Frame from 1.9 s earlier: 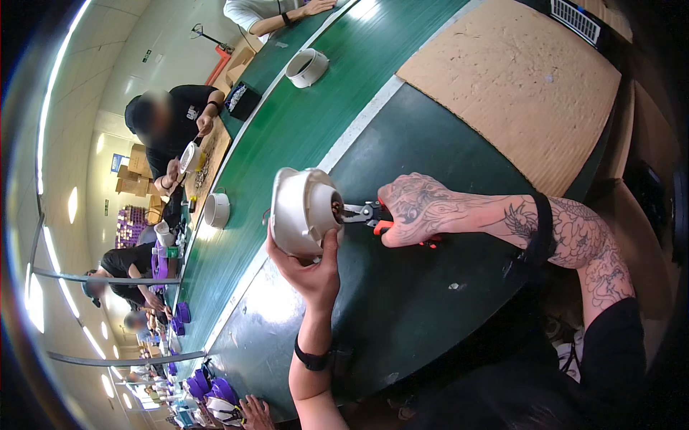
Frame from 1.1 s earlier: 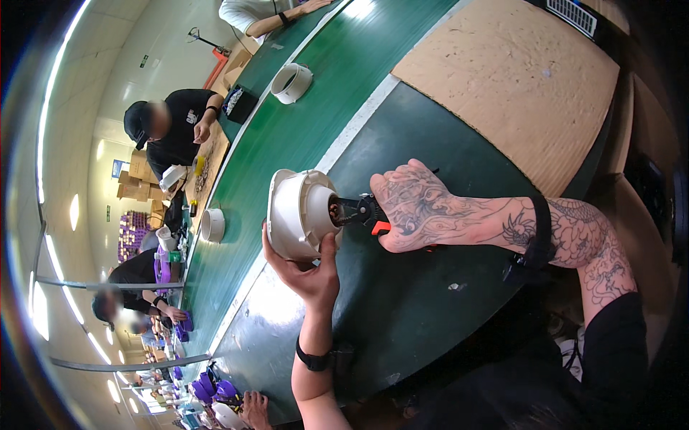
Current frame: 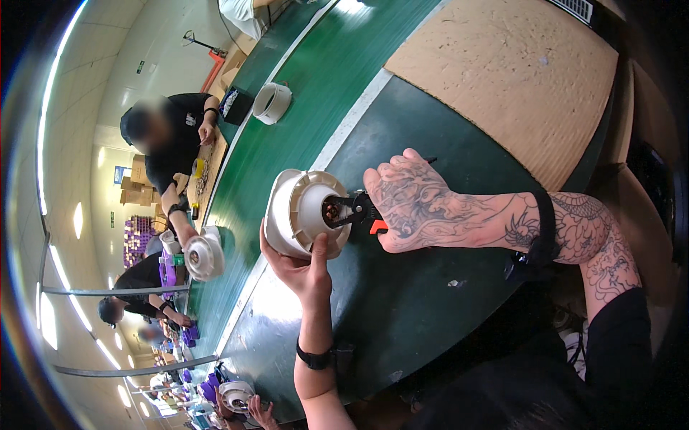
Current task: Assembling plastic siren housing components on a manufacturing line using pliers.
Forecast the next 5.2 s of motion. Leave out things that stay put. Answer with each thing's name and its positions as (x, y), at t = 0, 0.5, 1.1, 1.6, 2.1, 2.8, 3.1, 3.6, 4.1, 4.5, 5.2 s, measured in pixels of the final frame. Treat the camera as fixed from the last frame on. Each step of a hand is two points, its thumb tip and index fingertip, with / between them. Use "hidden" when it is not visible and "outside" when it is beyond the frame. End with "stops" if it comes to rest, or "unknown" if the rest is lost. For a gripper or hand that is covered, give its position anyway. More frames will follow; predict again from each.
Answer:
orange-handled pliers: (364, 210) (364, 211) (362, 183) (362, 215) (358, 234) (364, 228) (361, 230) (360, 227) (361, 231) (361, 227) (368, 233)
white plastic siren housing: (306, 214) (308, 216) (249, 221) (307, 231) (309, 248) (311, 245) (311, 246) (309, 240) (309, 243) (307, 238) (295, 235)
small motor with wires: (332, 211) (335, 212) (268, 208) (322, 231) (331, 245) (329, 242) (331, 242) (335, 234) (339, 238) (334, 234) (327, 234)
left hand: (325, 232)/(266, 218) (330, 233)/(266, 219) (266, 230)/(221, 235) (299, 244)/(273, 210) (309, 255)/(273, 223) (303, 249)/(267, 220) (308, 250)/(271, 221) (324, 245)/(270, 218) (324, 247)/(270, 220) (315, 241)/(263, 217) (315, 241)/(254, 220)
right hand: (393, 226)/(388, 195) (394, 230)/(391, 198) (393, 203)/(399, 179) (395, 214)/(384, 196) (388, 221)/(380, 212) (398, 217)/(384, 203) (394, 220)/(381, 209) (390, 214)/(383, 205) (394, 225)/(386, 213) (395, 225)/(383, 205) (395, 241)/(386, 216)

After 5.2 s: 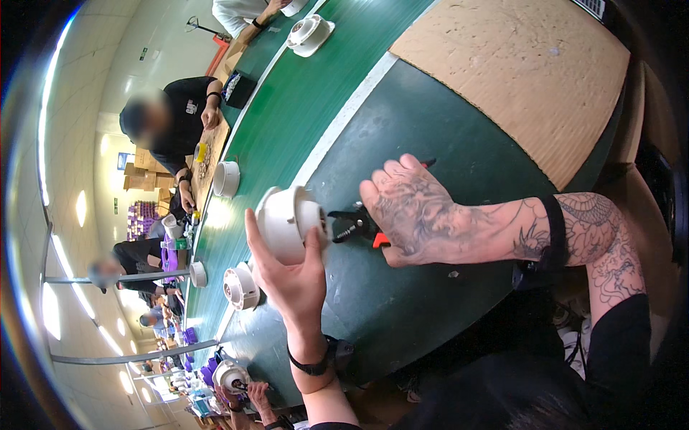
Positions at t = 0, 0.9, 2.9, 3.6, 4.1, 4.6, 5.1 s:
orange-handled pliers: (366, 224) (359, 228) (349, 207) (370, 206) (373, 213) (378, 196) (373, 195)
white plastic siren housing: (291, 225) (309, 236) (269, 199) (275, 214) (268, 175) (187, 152) (187, 152)
small motor with wires: (324, 224) (332, 235) (317, 200) (321, 204) (300, 238) (282, 178) (255, 192)
left hand: (311, 230)/(249, 208) (308, 238)/(266, 210) (288, 220)/(226, 215) (249, 223)/(258, 213) (267, 200)/(254, 203) (308, 174)/(307, 162) (257, 159)/(230, 159)
right hand: (393, 233)/(385, 207) (393, 214)/(382, 203) (373, 237)/(387, 238) (398, 238)/(399, 223) (402, 239)/(401, 218) (405, 223)/(403, 211) (395, 210)/(400, 207)

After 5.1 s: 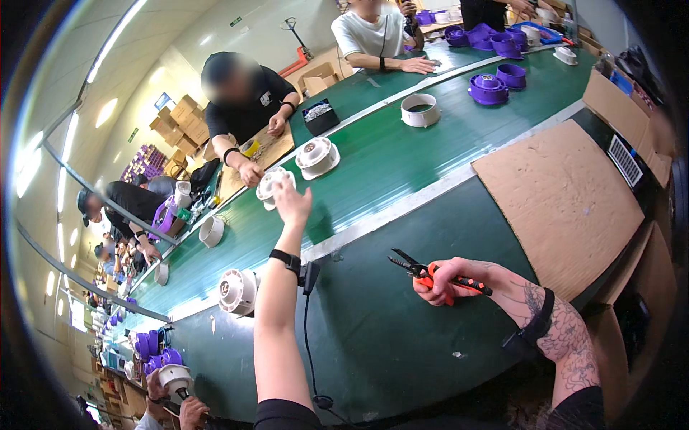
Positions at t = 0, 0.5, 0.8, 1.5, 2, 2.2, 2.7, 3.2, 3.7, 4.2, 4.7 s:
orange-handled pliers: (421, 272) (422, 270) (421, 274) (417, 279) (402, 285) (401, 283) (402, 277) (409, 296) (379, 312) (351, 304) (348, 302)
small motor with wires: (322, 222) (293, 220) stops
white plastic siren housing: (317, 157) (316, 164) (327, 191) (352, 265) (355, 273) (356, 273) (356, 265) (339, 263) (323, 309) (302, 309) (304, 307)
left hand: (308, 188)/(285, 174) (325, 177)/(311, 168) (324, 215)/(314, 210) (337, 262)/(314, 244) (351, 274)/(326, 253) (352, 275)/(328, 254) (370, 281)/(341, 250) (345, 275)/(329, 243) (318, 312)/(296, 286) (302, 314)/(280, 292) (303, 312)/(283, 293)
right hand: (435, 290)/(436, 289) (441, 292)/(434, 289) (438, 298)/(433, 293) (428, 297)/(435, 269) (424, 299)/(429, 279) (426, 293)/(427, 277) (417, 304)/(424, 280) (431, 319)/(430, 291) (403, 323)/(401, 301) (379, 314)/(368, 296) (375, 304)/(362, 288)

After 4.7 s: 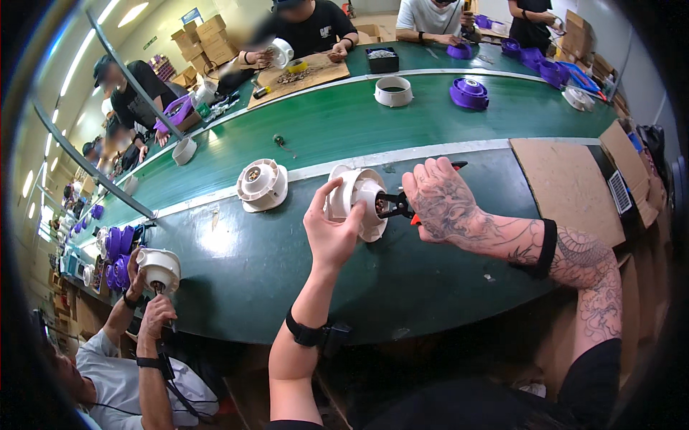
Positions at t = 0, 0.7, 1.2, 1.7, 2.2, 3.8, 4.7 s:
orange-handled pliers: (405, 204) (404, 201) (405, 200) (405, 205) (410, 216) (487, 186) (445, 161)
white plastic siren housing: (356, 201) (356, 199) (355, 196) (353, 197) (359, 203) (339, 189) (340, 175)
left hand: (362, 201)/(341, 180) (361, 202)/(340, 179) (361, 203)/(338, 179) (361, 205)/(340, 179) (365, 207)/(350, 181) (333, 203)/(315, 197) (435, 212)/(441, 211)
right hand: (428, 212)/(425, 191) (425, 222)/(427, 193) (427, 211)/(426, 188) (426, 224)/(429, 199) (428, 238)/(435, 215) (489, 188)/(480, 201) (431, 166)/(443, 156)

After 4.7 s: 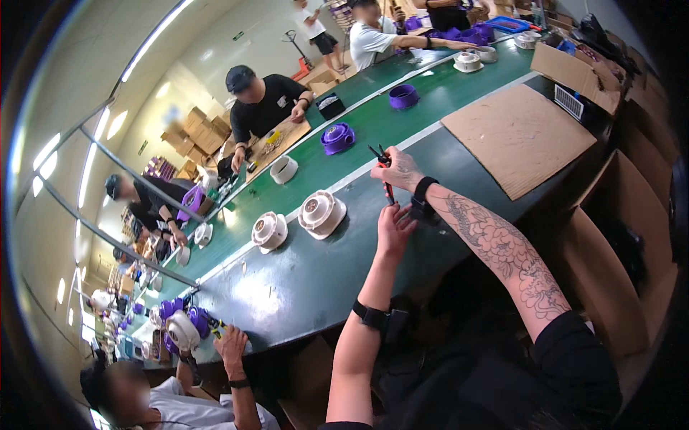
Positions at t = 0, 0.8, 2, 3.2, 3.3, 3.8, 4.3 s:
orange-handled pliers: (384, 164) (333, 192) (384, 198) (351, 197) (345, 198) (345, 211) (345, 215)
white plastic siren housing: (269, 231) (269, 231) (269, 231) (305, 208) (305, 210) (308, 213) (312, 213)
left hand: (391, 204)/(400, 202) (320, 177)/(340, 187) (387, 217)/(383, 202) (299, 227)/(274, 215) (300, 229)/(273, 218) (297, 229)/(285, 218) (313, 229)/(295, 217)
right hand: (372, 172)/(385, 161) (365, 274)/(373, 264) (393, 214)/(387, 210) (375, 200)/(354, 176) (370, 202)/(350, 176) (375, 215)/(356, 192) (371, 218)/(361, 202)

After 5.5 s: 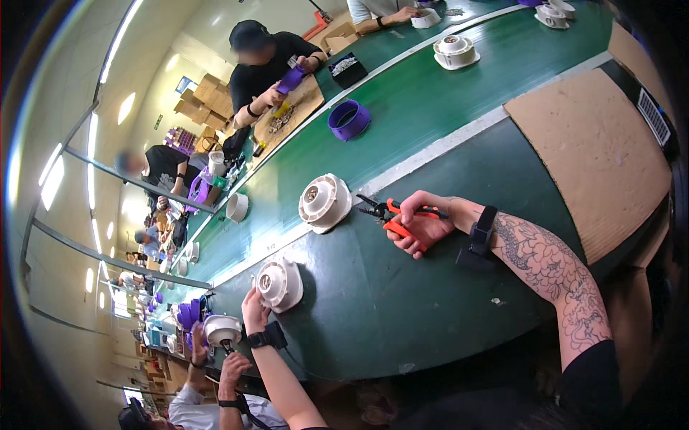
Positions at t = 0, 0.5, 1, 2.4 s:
white plastic siren housing: (324, 202) (312, 208) (307, 262) hidden
white plastic siren housing: (278, 285) (266, 294) stops
left hand: (259, 287)/(261, 283) (326, 228)/(309, 216) (320, 283)/(303, 284) unknown
right hand: (407, 219)/(399, 238) (391, 220)/(386, 242) (395, 211)/(393, 236) (451, 305)/(445, 271)

